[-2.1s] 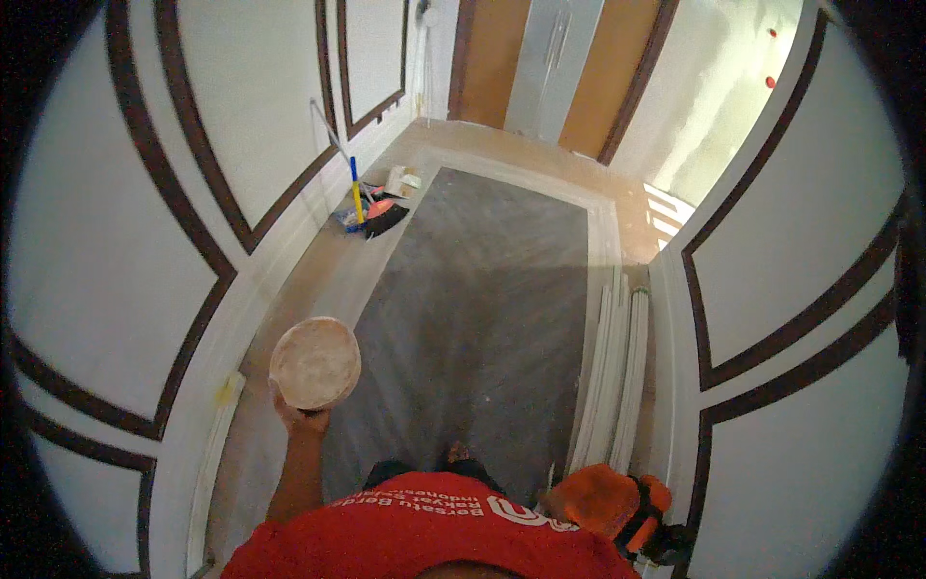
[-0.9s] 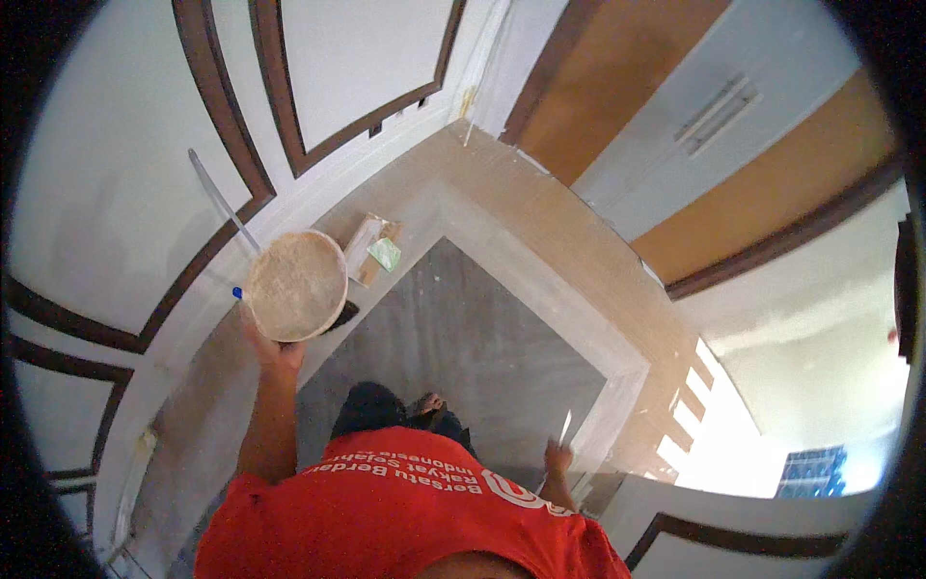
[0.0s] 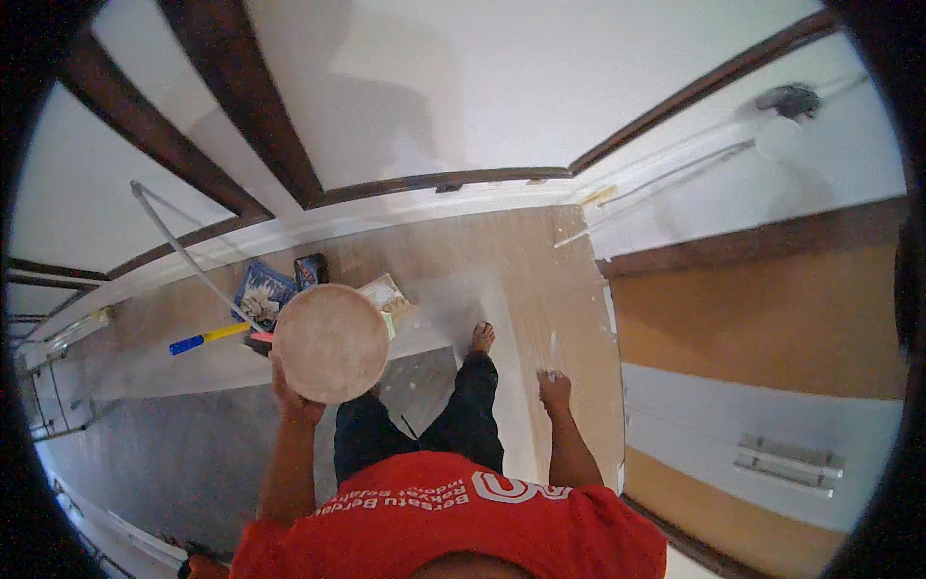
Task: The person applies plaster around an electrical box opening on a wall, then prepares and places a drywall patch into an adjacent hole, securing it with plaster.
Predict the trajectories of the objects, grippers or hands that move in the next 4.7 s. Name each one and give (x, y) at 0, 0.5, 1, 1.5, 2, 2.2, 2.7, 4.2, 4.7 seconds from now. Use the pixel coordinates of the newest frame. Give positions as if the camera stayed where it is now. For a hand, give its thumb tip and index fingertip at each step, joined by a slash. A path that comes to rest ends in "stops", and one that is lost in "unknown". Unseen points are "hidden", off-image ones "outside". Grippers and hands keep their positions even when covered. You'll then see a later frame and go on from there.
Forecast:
round plaster bowl: (331, 343) (444, 274) (433, 259) (431, 268) stops
plaster-coated putty knife: (553, 362) (510, 298) (489, 313) (481, 350) (489, 384) (490, 392) (417, 347) (465, 257) (461, 251)
left hand: (273, 351)/(297, 328) (411, 300)/(415, 296) (412, 279)/(414, 280) (466, 397)/(460, 400) (501, 438)/(485, 435) (505, 430)/(487, 424) (428, 354)/(418, 346) (401, 261)/(395, 254) (362, 278)/(354, 269)
right hand: (535, 373)/(541, 377) (500, 303)/(497, 310) (481, 319)/(478, 324) (476, 351)/(472, 362) (483, 390)/(486, 391) (488, 399)/(490, 395) (447, 307)/(447, 296) (460, 265)/(465, 255) (464, 256)/(462, 247)

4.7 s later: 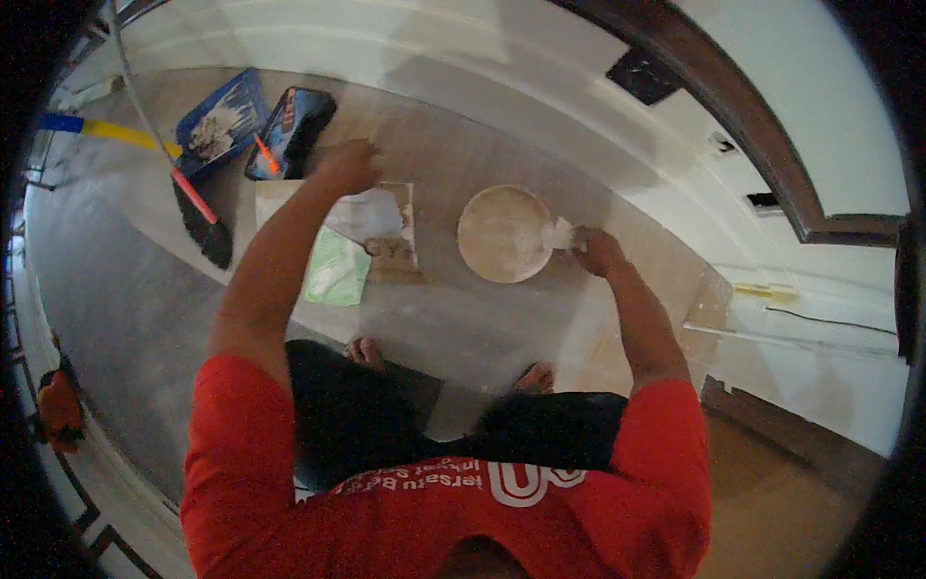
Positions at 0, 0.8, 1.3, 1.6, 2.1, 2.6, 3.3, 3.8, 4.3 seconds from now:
left hand: (372, 172)/(371, 152) (460, 161)/(448, 145) (510, 171)/(499, 126) (418, 96)/(395, 69) (492, 45)/(496, 47) (494, 171)/(491, 160) (506, 157)/(502, 163) (499, 152)/(501, 159) (505, 162)/(503, 165)
right hand: (568, 250)/(571, 235) (572, 196)/(571, 187) (512, 128)/(449, 122) (512, 110)/(500, 121) (630, 87)/(626, 82) (623, 73)/(643, 71) (620, 68)/(632, 64) (616, 73)/(622, 79) (631, 67)/(636, 66)

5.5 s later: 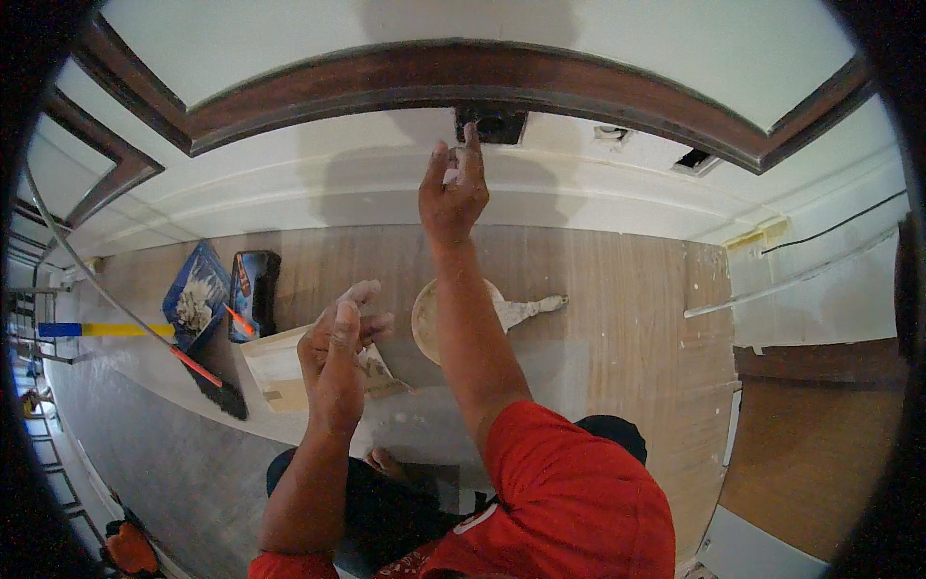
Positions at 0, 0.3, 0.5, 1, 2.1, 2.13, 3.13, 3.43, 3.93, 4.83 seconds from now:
left hand: (339, 305)/(367, 290) (339, 307)/(370, 291) (341, 307)/(373, 292) (347, 310)/(380, 294) (349, 314)/(384, 300) (348, 315)/(383, 298) (350, 319)/(387, 301) (352, 318)/(390, 306) (353, 312)/(389, 299) (192, 321)/(235, 279)
right hand: (442, 145)/(456, 145) (449, 137)/(461, 135) (448, 141)/(456, 141) (443, 149)/(452, 142) (434, 141)/(455, 118) (433, 141)/(454, 118) (433, 139)/(454, 110) (432, 143)/(454, 117) (438, 145)/(450, 133) (514, 322)/(509, 302)

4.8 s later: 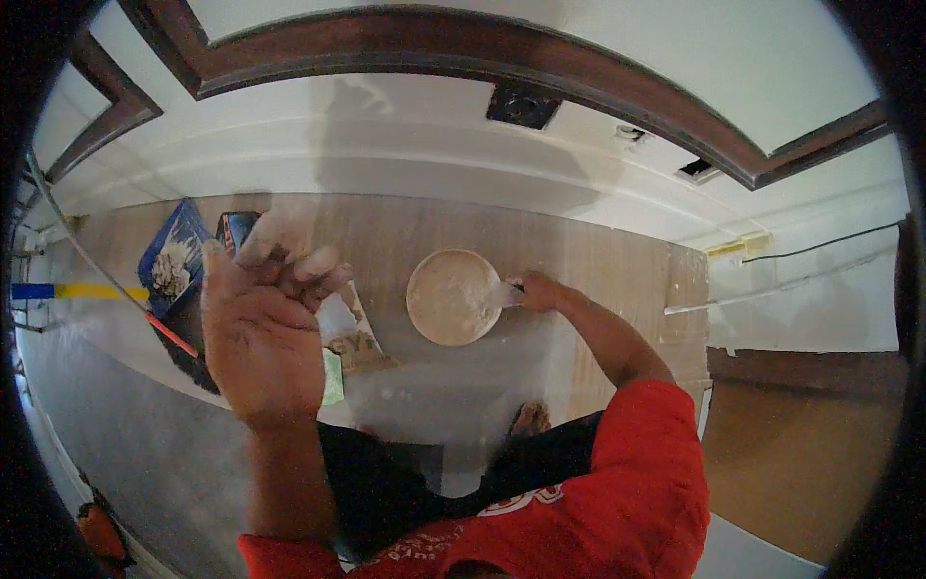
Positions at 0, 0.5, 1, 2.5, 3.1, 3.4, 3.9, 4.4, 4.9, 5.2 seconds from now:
plaster-coated putty knife: (515, 295) (472, 131) (494, 131) (484, 107) (491, 106) (498, 104) (495, 110) (492, 109) (494, 108) (481, 127)
left hand: (203, 269)/(266, 221) (247, 245)/(321, 205) (242, 257)/(320, 221) (337, 269)/(412, 253) (345, 274)/(416, 257) (342, 275)/(415, 257) (343, 279)/(417, 261) (346, 281)/(419, 264) stops
right hand: (509, 304)/(504, 284) (460, 130)/(458, 139) (463, 121)/(463, 126) (469, 103)/(468, 108) (472, 98)/(468, 107) (472, 89)/(473, 91) (471, 99)/(470, 107) (472, 95)/(472, 106) (466, 93)/(472, 97) (459, 112)/(461, 119)

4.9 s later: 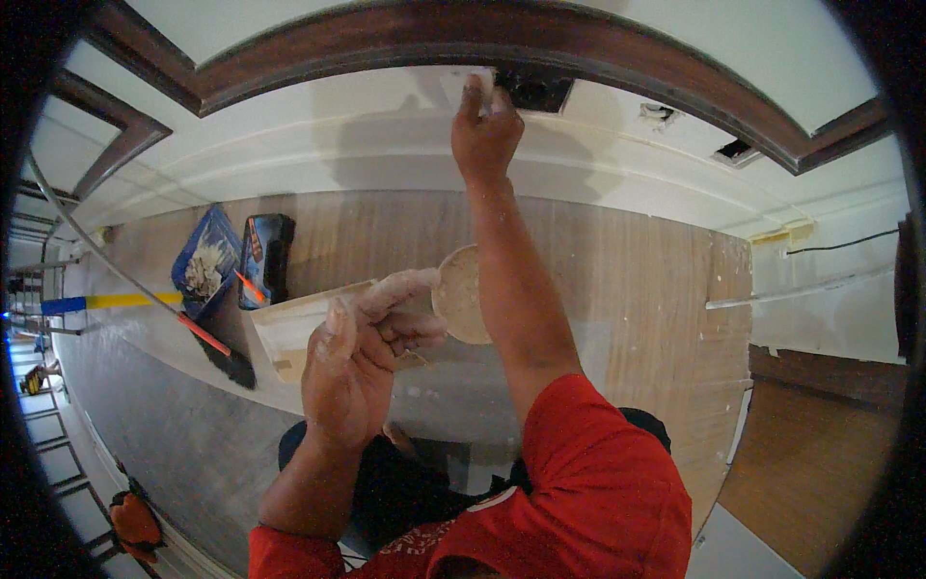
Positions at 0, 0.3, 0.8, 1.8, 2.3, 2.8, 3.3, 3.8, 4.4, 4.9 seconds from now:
plaster-coated putty knife: (475, 96) (466, 117) (470, 125) (463, 136) (469, 136) (461, 139) (467, 140) (464, 158) (459, 141) (458, 156)
right hand: (468, 80)/(478, 83) (463, 101)/(469, 107) (478, 84)/(483, 94) (474, 83)/(470, 98) (472, 93)/(467, 104) (457, 109)/(464, 109) (460, 122)/(473, 109) (465, 118)/(467, 126) (467, 94)/(467, 107) (458, 115)/(466, 126)

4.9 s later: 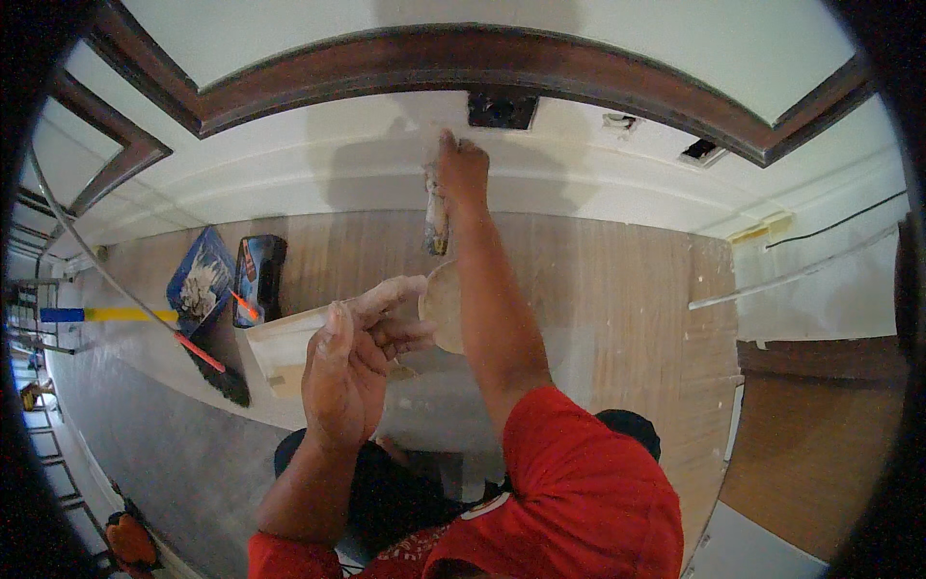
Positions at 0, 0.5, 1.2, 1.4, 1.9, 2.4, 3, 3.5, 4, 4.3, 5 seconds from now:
plaster-coated putty knife: (434, 177) (440, 200) (466, 203) (478, 195) (460, 192) (478, 188) (470, 188) (480, 184) (486, 198) (442, 216) (323, 244)
left hand: (319, 308)/(395, 284) (313, 306)/(391, 279) (361, 323)/(432, 306) (365, 322)/(441, 310) (354, 337)/(412, 315) (367, 330)/(427, 310) (351, 328)/(419, 309) (342, 333)/(421, 310) (366, 327)/(429, 305) (378, 280)/(351, 257) (350, 267)/(354, 255)
right hand: (433, 138)/(441, 148) (432, 160)/(437, 159) (479, 162)/(484, 164) (487, 153)/(493, 160) (476, 146)/(484, 147) (480, 138)/(504, 141) (481, 134)/(481, 151) (500, 133)/(496, 153) (489, 147)/(496, 161) (458, 155)/(441, 166) (512, 145)/(508, 146)

